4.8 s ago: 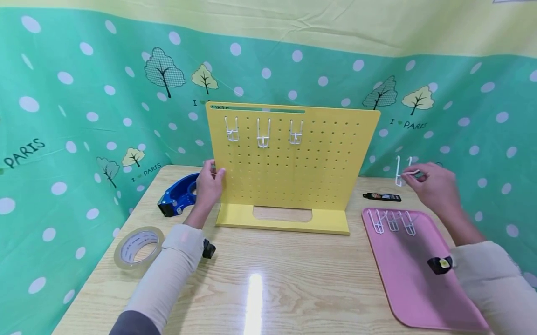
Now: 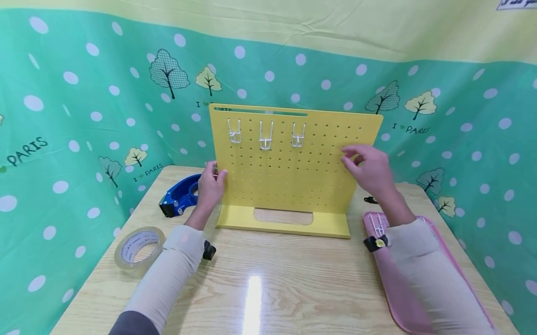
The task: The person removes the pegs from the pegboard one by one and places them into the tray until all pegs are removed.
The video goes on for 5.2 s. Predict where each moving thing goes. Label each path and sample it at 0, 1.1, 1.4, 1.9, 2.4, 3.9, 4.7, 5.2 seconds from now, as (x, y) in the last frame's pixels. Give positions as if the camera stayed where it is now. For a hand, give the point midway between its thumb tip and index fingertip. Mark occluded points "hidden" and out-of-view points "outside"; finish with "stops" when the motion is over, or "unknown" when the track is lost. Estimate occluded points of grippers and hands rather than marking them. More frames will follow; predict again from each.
white wire peg hook: (298, 136) (298, 137) (298, 136) (298, 136) (300, 136) (374, 223) (385, 250) (386, 252)
right hand: (341, 153) (293, 138) (294, 136) (295, 136) (298, 138) (371, 225) (383, 253) (384, 255)

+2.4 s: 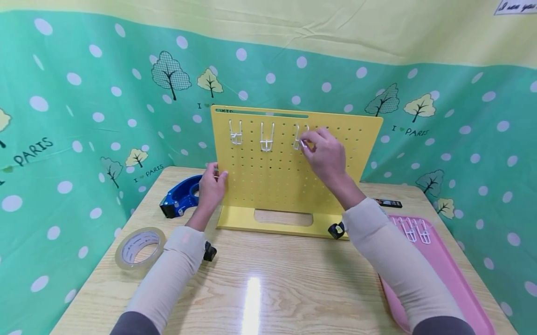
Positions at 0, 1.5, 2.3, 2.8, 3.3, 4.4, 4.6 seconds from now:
white wire peg hook: (300, 138) (374, 224) (385, 251) stops
right hand: (298, 139) (371, 226) (383, 254) (384, 256) (391, 249) (353, 194) (339, 185)

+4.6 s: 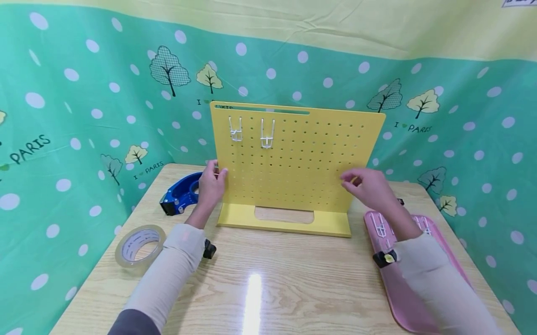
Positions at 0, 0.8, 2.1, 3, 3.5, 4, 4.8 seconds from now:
white wire peg hook: (267, 136) (267, 136) (267, 135) (267, 134) (274, 142) (297, 155) (339, 176)
right hand: (341, 183) (299, 157) (263, 137) (262, 136) (270, 145) (295, 159) (338, 180)

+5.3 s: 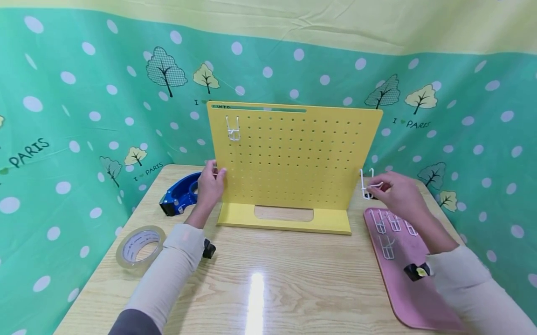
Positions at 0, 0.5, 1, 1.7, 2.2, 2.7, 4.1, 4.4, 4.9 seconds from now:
white wire peg hook: (367, 185) (395, 205) (406, 235) (405, 245) stops
right hand: (367, 189) (396, 209) (406, 239) (405, 251) (405, 251) (413, 244) (360, 188) (338, 178) (297, 161)

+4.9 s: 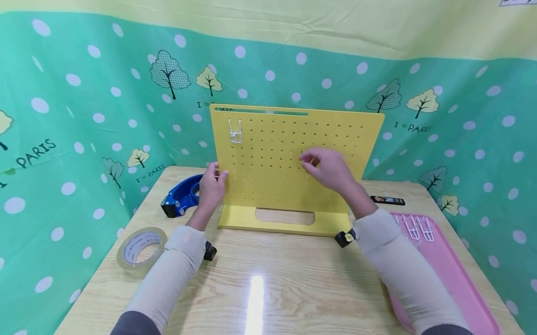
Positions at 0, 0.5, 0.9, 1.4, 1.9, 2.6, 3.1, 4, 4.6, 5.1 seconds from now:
white wire peg hook: (236, 132) (236, 132) (236, 132) (235, 132) (235, 131) (239, 134) (263, 150) (330, 173) (379, 192) (413, 210)
right hand: (299, 163) (260, 143) (236, 134) (230, 132) (230, 131) (235, 135) (260, 152) (330, 176) (379, 195) (415, 212)

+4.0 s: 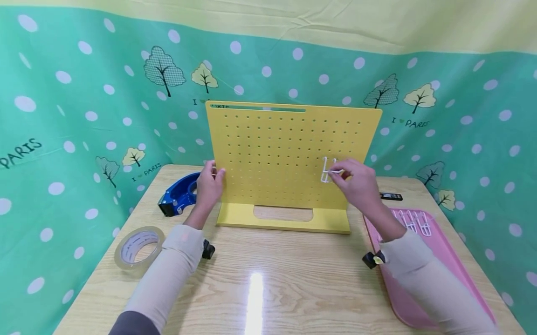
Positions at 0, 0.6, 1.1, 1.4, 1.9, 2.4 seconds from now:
white wire peg hook: (328, 170) (377, 188) (411, 205) (425, 218) (430, 241) (422, 247)
right hand: (328, 172) (377, 191) (413, 208) (427, 220) (431, 244) (423, 250)

